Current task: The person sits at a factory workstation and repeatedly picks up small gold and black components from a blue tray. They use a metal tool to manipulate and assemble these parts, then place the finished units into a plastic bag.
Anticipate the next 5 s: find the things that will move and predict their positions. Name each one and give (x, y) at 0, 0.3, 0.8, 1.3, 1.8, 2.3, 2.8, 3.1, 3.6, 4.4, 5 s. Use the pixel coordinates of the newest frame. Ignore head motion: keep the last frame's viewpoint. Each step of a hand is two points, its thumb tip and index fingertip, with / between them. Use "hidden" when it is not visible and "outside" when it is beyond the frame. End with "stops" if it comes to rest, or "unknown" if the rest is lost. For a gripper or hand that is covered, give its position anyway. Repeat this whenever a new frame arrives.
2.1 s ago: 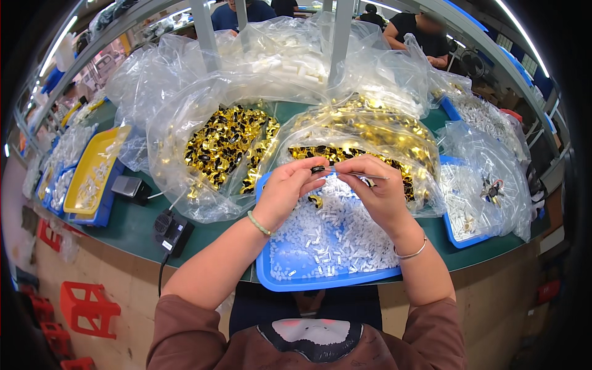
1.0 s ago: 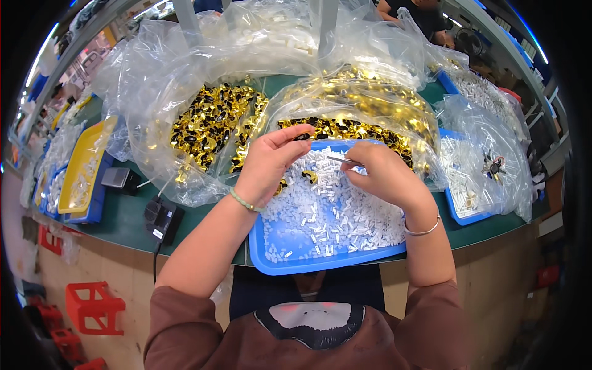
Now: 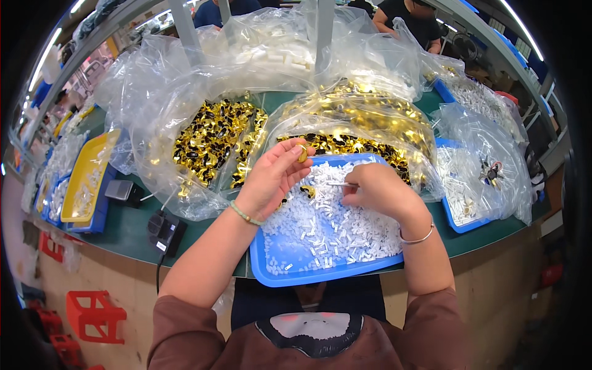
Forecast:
metal tweezers: (344, 184) (332, 190) (331, 180) (346, 160) (347, 157) (351, 149) (352, 150) (351, 150) (350, 156) (358, 148) (336, 189)
gold and black component: (302, 154) (309, 158) (311, 163) (314, 163) (318, 168) (317, 160) (322, 167) (322, 166) (319, 166) (234, 126) hidden
left hand: (296, 147)/(304, 140) (303, 154)/(311, 145) (305, 156)/(314, 148) (310, 158)/(317, 149) (314, 162)/(322, 154) (310, 158)/(317, 146) (316, 163)/(323, 151) (316, 164)/(323, 151) (318, 171)/(322, 157) (224, 126)/(235, 119) (304, 196)/(311, 187)
right hand: (349, 199)/(352, 191) (343, 202)/(345, 196) (337, 190)/(340, 183) (335, 167)/(336, 163) (337, 164)/(336, 160) (335, 161)/(334, 160) (334, 165)/(331, 164) (334, 167)/(332, 166) (333, 168)/(331, 170) (340, 152)/(339, 148) (342, 202)/(343, 193)

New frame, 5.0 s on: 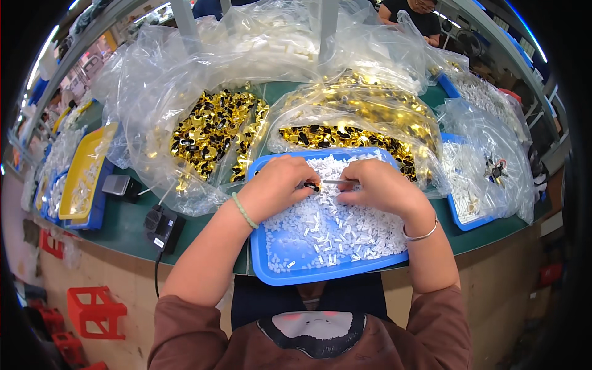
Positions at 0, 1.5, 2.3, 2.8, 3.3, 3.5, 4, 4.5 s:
metal tweezers: (340, 182) (351, 151) (347, 152) (347, 154) (348, 157) (349, 151) (336, 187) (341, 174)
gold and black component: (312, 186) (324, 168) (324, 159) (328, 169) (329, 170) (329, 165) (300, 133) (314, 148)
left hand: (307, 190)/(315, 180) (323, 174)/(328, 163) (317, 155)/(331, 151) (321, 162)/(333, 161) (320, 165)/(333, 160) (321, 160)/(334, 156) (296, 138)/(300, 129) (306, 148)/(313, 138)
right hand: (347, 196)/(348, 187) (345, 161)/(345, 155) (337, 165)/(335, 160) (337, 170)/(333, 162) (337, 170)/(331, 161) (337, 167)/(331, 159) (338, 199)/(337, 188) (337, 183)/(336, 175)

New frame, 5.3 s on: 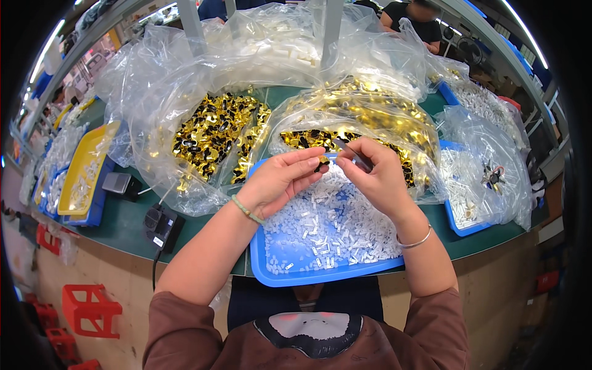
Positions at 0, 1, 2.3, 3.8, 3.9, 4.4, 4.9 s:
metal tweezers: (354, 155) (340, 163) (341, 165) (334, 173) (337, 170) (336, 172) (342, 168)
gold and black component: (322, 164) (324, 171) (330, 175) (323, 176) (323, 174) (325, 175) (321, 169)
left hand: (314, 160)/(323, 151) (318, 161)/(330, 160) (324, 169)/(334, 161) (322, 172)/(334, 162) (321, 173)/(333, 162) (323, 172)/(335, 162) (315, 165)/(326, 160)
right hand: (341, 165)/(344, 161) (334, 171)/(337, 164) (335, 169)/(338, 162) (335, 179)/(328, 166) (334, 179)/(329, 166) (334, 180)/(332, 168) (336, 175)/(330, 159)

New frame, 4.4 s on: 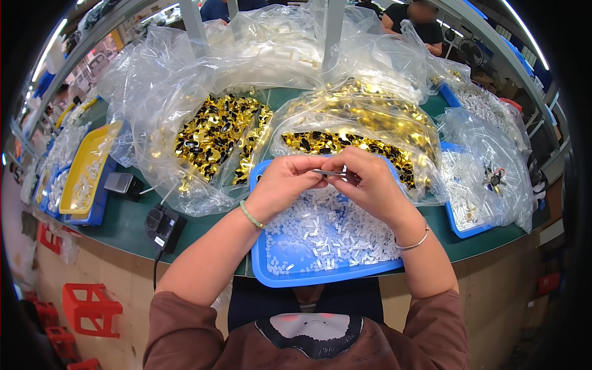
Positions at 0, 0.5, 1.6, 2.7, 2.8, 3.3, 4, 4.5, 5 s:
metal tweezers: (336, 174) (342, 170) (345, 160) (335, 198) (336, 199) (345, 166) (345, 159) (349, 156) (350, 151)
gold and black component: hidden hidden hidden (283, 200) (286, 199) (307, 176) (318, 168) (328, 173) (326, 163)
left hand: (323, 173)/(335, 163) (315, 166)/(325, 161) (293, 141)/(303, 136) (282, 210)/(293, 198) (283, 208)/(296, 198) (311, 183)/(322, 163) (318, 170)/(327, 154) (324, 173)/(331, 159) (319, 162)/(324, 150)
right hand: (334, 181)/(332, 170) (336, 176)/(330, 161) (339, 168)/(338, 160) (343, 211)/(342, 200) (346, 212)/(345, 202) (341, 177)/(344, 170) (337, 170)/(336, 165) (337, 168)/(336, 162) (338, 161)/(333, 162)

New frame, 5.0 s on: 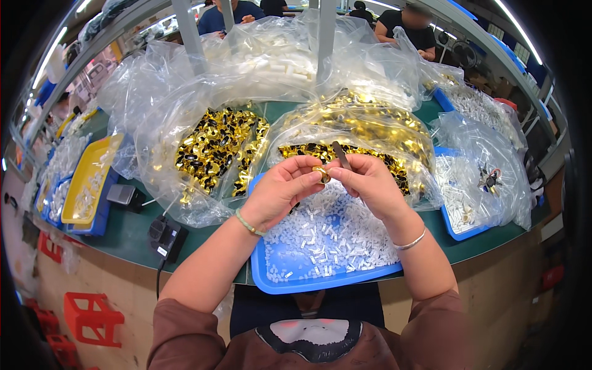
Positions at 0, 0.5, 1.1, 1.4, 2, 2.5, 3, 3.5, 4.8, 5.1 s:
left hand: (314, 173)/(319, 161) (315, 173)/(316, 161) (318, 176)/(321, 162) (320, 179)/(322, 164) (320, 180)/(322, 166) (321, 189)/(323, 175) (318, 182)/(321, 170) (317, 181)/(321, 169) (306, 166)/(313, 157) (314, 176)/(323, 166)
right hand: (332, 171)/(328, 173) (332, 170)/(329, 174) (334, 171)/(331, 174) (334, 174)/(333, 177) (335, 174)/(332, 179) (333, 184)/(333, 187) (333, 177)/(331, 182) (331, 179)/(333, 182) (335, 179)/(338, 176) (332, 178)/(335, 173)

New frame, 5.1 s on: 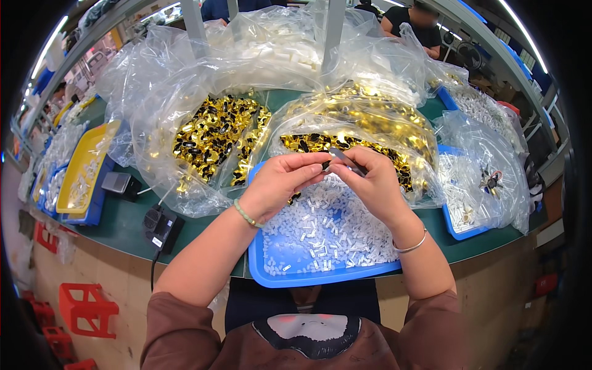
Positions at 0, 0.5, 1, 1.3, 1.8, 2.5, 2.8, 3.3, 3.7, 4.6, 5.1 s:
metal tweezers: (348, 162) (345, 164) (341, 164) (344, 166) (342, 169) (336, 172) (336, 174) (340, 169) (339, 170) (361, 156) (345, 159)
right hand: (336, 171)/(338, 166) (334, 169)/(337, 166) (334, 167)/(341, 166) (335, 168)/(343, 166) (335, 175)/(332, 162) (333, 179)/(329, 165) (332, 179)/(328, 166) (333, 175)/(331, 164) (335, 174)/(327, 163) (351, 153)/(344, 163) (334, 170)/(334, 158)

